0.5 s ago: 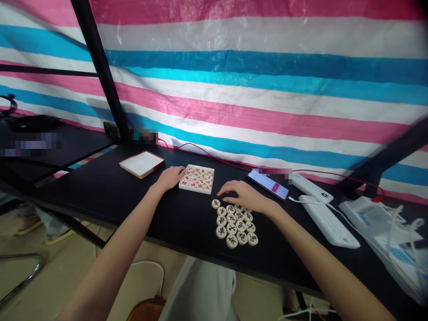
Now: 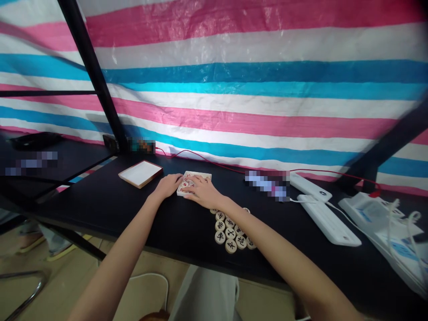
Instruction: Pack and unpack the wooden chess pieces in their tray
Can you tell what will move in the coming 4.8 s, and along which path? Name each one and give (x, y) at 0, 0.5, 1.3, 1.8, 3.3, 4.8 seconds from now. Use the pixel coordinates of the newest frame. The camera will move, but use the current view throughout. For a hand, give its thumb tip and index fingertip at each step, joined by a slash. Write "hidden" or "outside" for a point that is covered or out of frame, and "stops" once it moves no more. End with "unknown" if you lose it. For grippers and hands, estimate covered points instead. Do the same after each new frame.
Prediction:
round wooden chess piece, black character: (213, 210) (213, 210) (212, 208) (195, 185) (182, 188) (182, 188)
round wooden chess piece, black character: (220, 217) (220, 217) (220, 217) (220, 217) (219, 216) (195, 186)
right hand: (185, 196)/(182, 191) (200, 195)/(195, 196) (216, 209)/(209, 207) (195, 193)/(193, 186) (218, 218)/(212, 216) (196, 191)/(194, 188)

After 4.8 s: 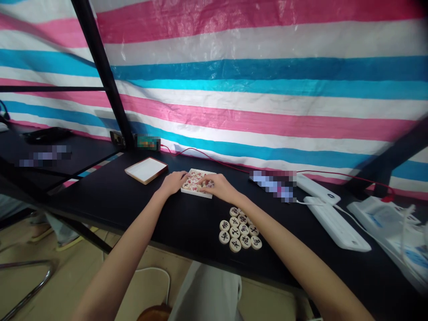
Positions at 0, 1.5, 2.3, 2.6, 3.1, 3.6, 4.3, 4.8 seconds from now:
round wooden chess piece, black character: (224, 237) (224, 237) (214, 227) (207, 215) (203, 188) stops
round wooden chess piece, black character: (224, 226) (224, 226) (224, 226) (224, 226) (224, 226) (224, 226) (225, 227) (216, 195)
right hand: (201, 189)/(199, 186) (225, 234)/(220, 231) (216, 234)/(215, 228) (207, 218)/(209, 215) (202, 188)/(204, 190) (204, 189)/(202, 189) (227, 231)/(222, 227) (215, 200)/(215, 195)

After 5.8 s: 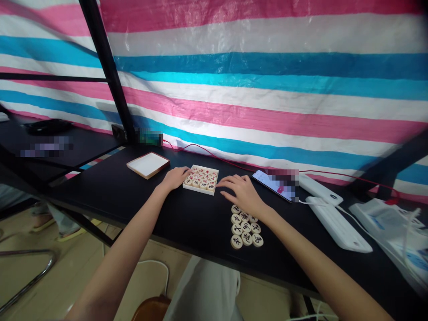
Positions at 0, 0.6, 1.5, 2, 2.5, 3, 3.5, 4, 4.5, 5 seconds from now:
round wooden chess piece, black character: (235, 210) (232, 206) (223, 179) (215, 179) (212, 180) (212, 181) (212, 181) (212, 181) (212, 181) hidden
round wooden chess piece, black character: hidden hidden (245, 206) (245, 206) (245, 206) (245, 206) (244, 204) (230, 187) (224, 169) (216, 174)
right hand: (222, 192)/(219, 189) (234, 206)/(228, 204) (221, 181)/(223, 182) (215, 179)/(212, 180) (213, 179)/(210, 180) (224, 182)/(222, 181) (247, 207)/(241, 203) (231, 188)/(231, 190) (224, 170)/(223, 168) (216, 175)/(214, 177)

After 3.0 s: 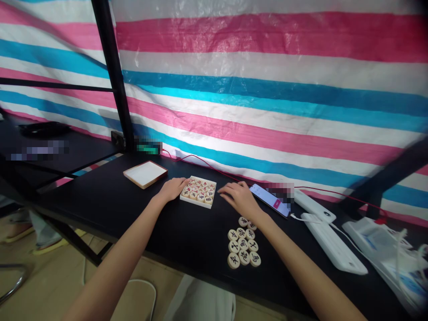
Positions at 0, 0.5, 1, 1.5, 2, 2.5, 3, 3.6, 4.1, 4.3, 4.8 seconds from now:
round wooden chess piece, black character: (243, 221) (242, 220) (228, 201) (222, 182) (214, 187) (211, 190) (211, 190) (211, 190) hidden hidden hidden
round wooden chess piece, black character: (252, 225) (252, 225) (252, 225) (252, 225) (252, 225) (252, 225) (250, 222) (228, 188) (215, 182) stops
right hand: (222, 196)/(220, 195) (244, 222)/(239, 218) (228, 202)/(228, 204) (222, 184)/(221, 181) (214, 188)/(212, 189) (227, 193)/(222, 189) (258, 232)/(251, 223) (226, 189)/(228, 190) (214, 182)/(216, 182) (213, 182)/(214, 183) (218, 184)/(213, 185)

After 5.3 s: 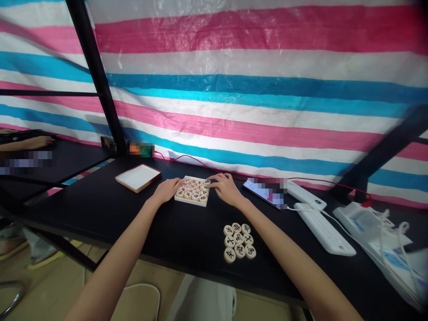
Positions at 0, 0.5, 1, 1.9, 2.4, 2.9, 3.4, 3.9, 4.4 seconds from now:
round wooden chess piece, black character: (245, 229) (245, 229) (247, 227) (201, 178) (199, 182) stops
round wooden chess piece, black character: (236, 228) (236, 228) (236, 228) (236, 228) (236, 228) (236, 228) (236, 228) (236, 228) (235, 218)
right hand: (217, 187)/(205, 188) (233, 210)/(226, 209) (251, 234)/(244, 227) (199, 180)/(200, 179) (200, 181)/(200, 182) (201, 180)/(200, 182) (202, 181)/(199, 183) (219, 202)/(214, 199) (244, 225)/(234, 221)

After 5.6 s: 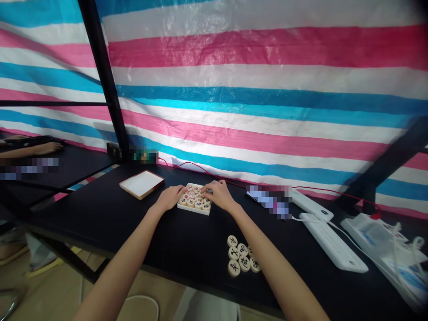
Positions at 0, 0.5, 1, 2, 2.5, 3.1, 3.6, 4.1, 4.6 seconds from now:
round wooden chess piece, black character: (232, 241) (232, 241) (232, 241) (232, 241) (233, 230) (228, 220) (207, 197) (201, 199) (199, 200)
right hand: (200, 194)/(202, 194) (203, 195)/(200, 194) (203, 194)/(202, 196) (238, 235)/(231, 229) (239, 240)/(229, 234) (230, 224)/(228, 223) (206, 199)/(206, 197) (201, 198)/(200, 200) (202, 201)/(200, 200)

